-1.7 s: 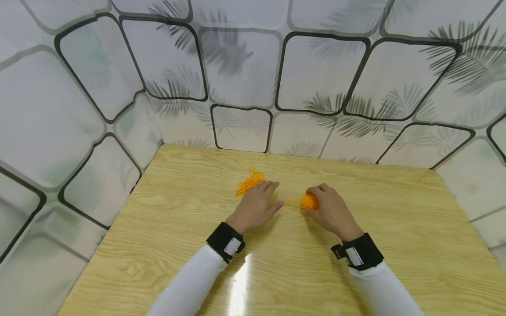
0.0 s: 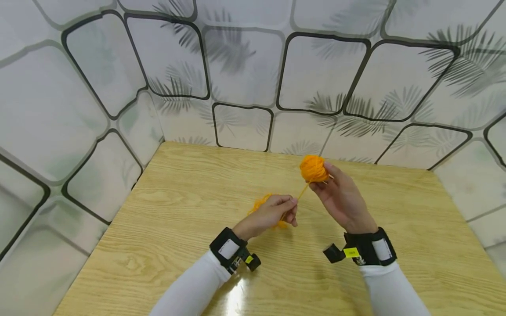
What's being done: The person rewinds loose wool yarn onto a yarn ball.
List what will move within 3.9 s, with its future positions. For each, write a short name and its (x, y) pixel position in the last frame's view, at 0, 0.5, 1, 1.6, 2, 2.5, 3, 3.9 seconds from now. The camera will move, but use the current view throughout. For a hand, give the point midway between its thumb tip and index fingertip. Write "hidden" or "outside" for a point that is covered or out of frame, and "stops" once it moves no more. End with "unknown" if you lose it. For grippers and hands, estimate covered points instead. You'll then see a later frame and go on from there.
orange yarn ball: (314, 169) (306, 200) (301, 214) (308, 196) (310, 187) (315, 171) (320, 164) (300, 221)
loose tangle of orange yarn: (266, 208) (272, 220) (271, 216) (271, 218) (273, 221) (268, 208) (270, 206) (270, 220)
left hand: (295, 207) (290, 189) (291, 179) (299, 185) (300, 194) (302, 221) (296, 218) (286, 178)
right hand: (319, 163) (306, 192) (297, 208) (304, 189) (311, 181) (318, 167) (324, 159) (299, 211)

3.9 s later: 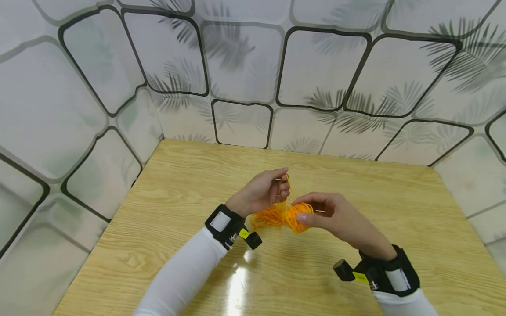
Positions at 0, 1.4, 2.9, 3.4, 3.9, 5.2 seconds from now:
orange yarn ball: (300, 218) (320, 175) (306, 212) (307, 215) (316, 195) (339, 169)
left hand: (286, 175) (309, 218) (291, 183) (292, 180) (297, 193) (288, 201)
right hand: (298, 208) (326, 171) (304, 211) (304, 213) (315, 192) (341, 163)

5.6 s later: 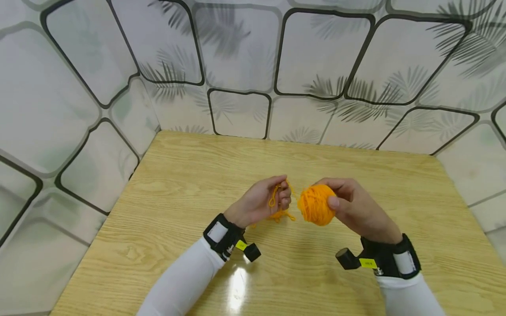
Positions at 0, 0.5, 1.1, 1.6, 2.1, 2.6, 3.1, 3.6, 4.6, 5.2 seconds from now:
orange yarn ball: (318, 205) (304, 221) (311, 198) (320, 173) (335, 161) (351, 158) (333, 204) (312, 233) (308, 200) (319, 172)
loose tangle of orange yarn: (275, 212) (272, 209) (282, 211) (273, 197) (274, 195) (274, 194) (280, 217) (276, 215) (277, 218) (284, 227)
left hand: (284, 182) (285, 173) (298, 189) (303, 207) (297, 207) (291, 201) (284, 183) (285, 176) (293, 181) (301, 201)
right hand: (316, 195) (302, 215) (307, 196) (325, 169) (341, 156) (357, 151) (333, 194) (308, 226) (307, 195) (323, 166)

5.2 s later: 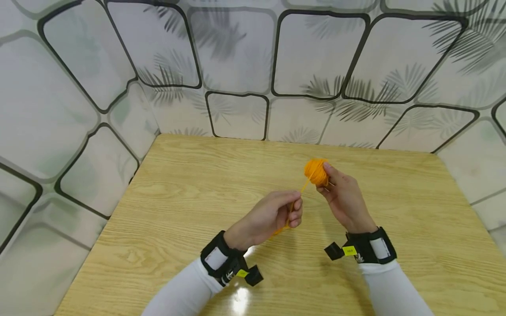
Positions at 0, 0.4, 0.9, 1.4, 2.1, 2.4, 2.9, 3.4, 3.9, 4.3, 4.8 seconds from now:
orange yarn ball: (317, 172) (328, 161) (330, 173) (321, 199) (296, 223) (297, 218) (309, 189) (326, 171) (339, 167) (339, 167) (335, 192)
loose tangle of orange yarn: (281, 228) (283, 231) (279, 231) (277, 233) (270, 227) (270, 227) (274, 235) (274, 237) (276, 239) (275, 239) (271, 233)
left hand: (298, 202) (295, 203) (291, 199) (293, 199) (294, 191) (297, 194) (306, 210) (304, 212) (293, 205) (289, 203) (282, 188)
right hand: (321, 167) (334, 156) (334, 165) (322, 190) (295, 217) (294, 213) (312, 187) (332, 166) (345, 159) (346, 159) (339, 184)

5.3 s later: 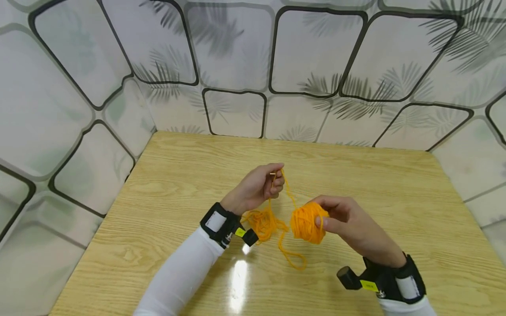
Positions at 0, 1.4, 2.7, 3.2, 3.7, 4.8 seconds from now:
orange yarn ball: (310, 222) (296, 201) (320, 164) (299, 196) (288, 219) (315, 171)
loose tangle of orange yarn: (265, 225) (264, 223) (268, 229) (269, 228) (262, 220) (285, 238)
left hand: (281, 171) (295, 181) (295, 208) (291, 187) (289, 166) (297, 193)
right hand: (310, 215) (298, 198) (327, 162) (305, 191) (293, 212) (320, 168)

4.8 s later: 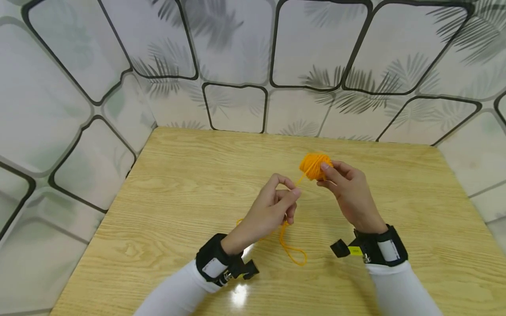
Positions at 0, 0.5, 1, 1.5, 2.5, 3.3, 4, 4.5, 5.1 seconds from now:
orange yarn ball: (316, 167) (324, 145) (326, 151) (303, 207) (317, 171) (355, 133) (311, 208) (292, 236) (305, 188)
loose tangle of orange yarn: (285, 235) (261, 223) (271, 228) (263, 219) (267, 225) (274, 233) (262, 215) (256, 199) (269, 213)
left hand: (298, 190) (298, 210) (287, 199) (284, 181) (297, 201) (283, 216) (261, 170) (271, 163) (285, 182)
right hand: (321, 164) (330, 145) (331, 149) (309, 200) (320, 169) (363, 130) (318, 202) (291, 231) (305, 184)

